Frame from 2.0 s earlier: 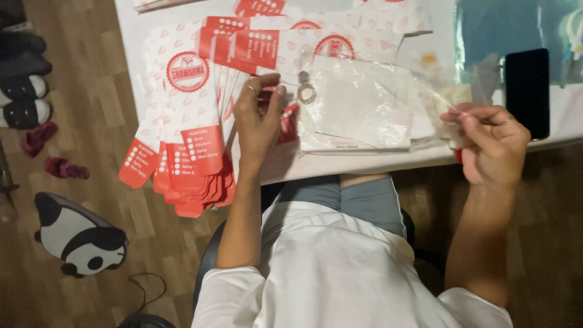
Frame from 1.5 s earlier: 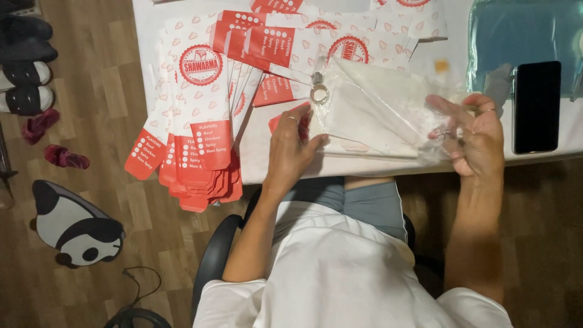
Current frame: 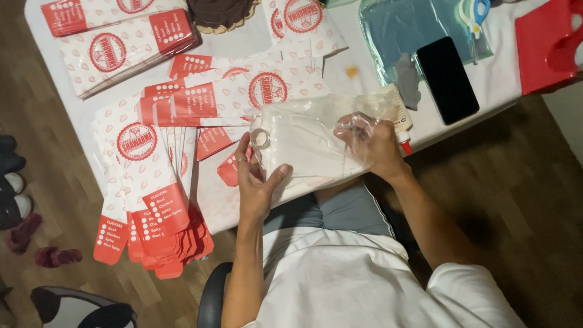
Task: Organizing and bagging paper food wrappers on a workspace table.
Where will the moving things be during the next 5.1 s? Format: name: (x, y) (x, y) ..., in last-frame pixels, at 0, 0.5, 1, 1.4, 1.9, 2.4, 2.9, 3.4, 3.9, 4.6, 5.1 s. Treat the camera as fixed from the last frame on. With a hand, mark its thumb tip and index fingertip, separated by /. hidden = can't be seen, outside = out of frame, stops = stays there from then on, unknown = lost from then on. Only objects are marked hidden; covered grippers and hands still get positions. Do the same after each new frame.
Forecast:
clear plastic bag of white paper sheets: (314, 137) (338, 144) (356, 130) (347, 146) (351, 145) (373, 145) (356, 180) (398, 110) outside (399, 3) (390, 6)
left hand: (288, 166)/(251, 136) (299, 167)/(280, 138) (300, 162)/(289, 144) (308, 162)/(303, 143) (303, 168)/(301, 142) (331, 135)/(335, 109) (335, 130)/(336, 104) (347, 97)/(346, 71) outside (379, 27)/(365, 4) (394, 26)/(383, 19)
right hand: (336, 135)/(338, 130) (375, 123)/(370, 117) (449, 65)/(451, 65) (354, 139)/(339, 127) (401, 125)/(401, 109) (387, 197)/(362, 166) (368, 238)/(349, 219) (455, 150)/(449, 124) outside outside (414, 12)/outside

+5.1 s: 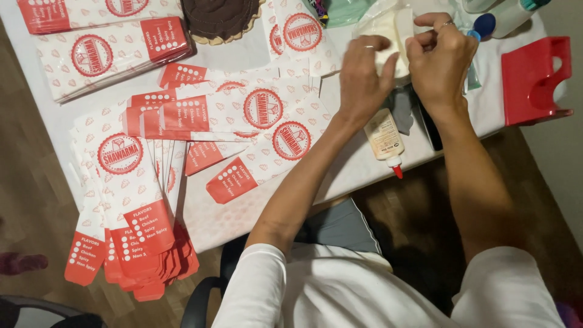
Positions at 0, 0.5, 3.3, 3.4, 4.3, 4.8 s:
clear plastic bag of white paper sheets: (392, 35) (412, 40) (475, 44) (472, 36) outside outside
green plastic bag of colorful supplies: (346, 11) (346, 11) (346, 11) (346, 11) (346, 11) outside
left hand: (394, 54)/(385, 46) (393, 56)/(388, 64) (354, 64)/(347, 57) (336, 40)/(335, 25) (374, 51)/(372, 47) outside
right hand: (414, 42)/(417, 28) (469, 29)/(470, 26) (523, 23)/(520, 31) unknown

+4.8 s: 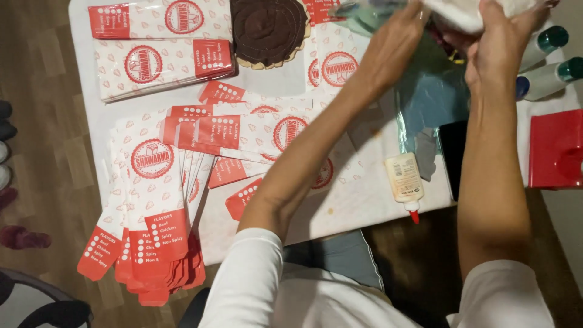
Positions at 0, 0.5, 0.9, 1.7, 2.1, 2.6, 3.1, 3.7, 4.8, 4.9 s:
clear plastic bag of white paper sheets: (474, 11) hidden hidden hidden hidden (459, 61) (448, 71) (451, 77) (471, 108) (476, 111)
green plastic bag of colorful supplies: (401, 23) (433, 69) (481, 82) (461, 100) (449, 119) (421, 136) (420, 154) (416, 165) (413, 193) (414, 191)
right hand: (481, 5)/outside (485, 4)/outside outside (508, 71)/(509, 58) (491, 93)/(503, 74) (482, 114)/(495, 91) (476, 119)/(503, 87) (489, 137)/(488, 97) (497, 154)/(533, 128) (506, 163)/(544, 130)

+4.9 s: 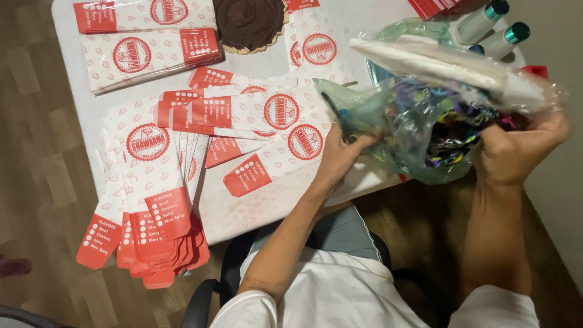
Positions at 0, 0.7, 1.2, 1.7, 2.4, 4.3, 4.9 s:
clear plastic bag of white paper sheets: (451, 71) (478, 58) (479, 65) (498, 64) (494, 69) hidden (419, 24)
green plastic bag of colorful supplies: (410, 126) (429, 121) (422, 117) (417, 120) (411, 122) (440, 25) (378, 32)
left hand: (377, 137)/(368, 121) (379, 151)/(375, 137) (376, 142)/(383, 141) (363, 132)/(380, 139) (358, 130)/(373, 143) (352, 172)/(351, 171) (330, 182)/(332, 184)
right hand: (482, 114)/(510, 77) (503, 92)/(534, 63) (476, 78)/(516, 61) (490, 95)/(516, 61) (476, 91)/(513, 63) (506, 26)/(504, 20) (435, 29)/(461, 4)

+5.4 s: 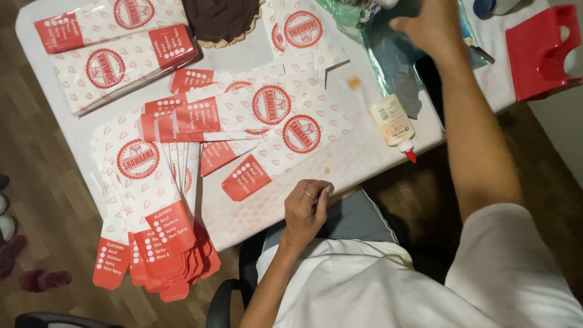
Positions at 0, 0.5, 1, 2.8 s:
right hand: (391, 20)/outside (384, 136)/(413, 91) (390, 115)/(406, 91) outside

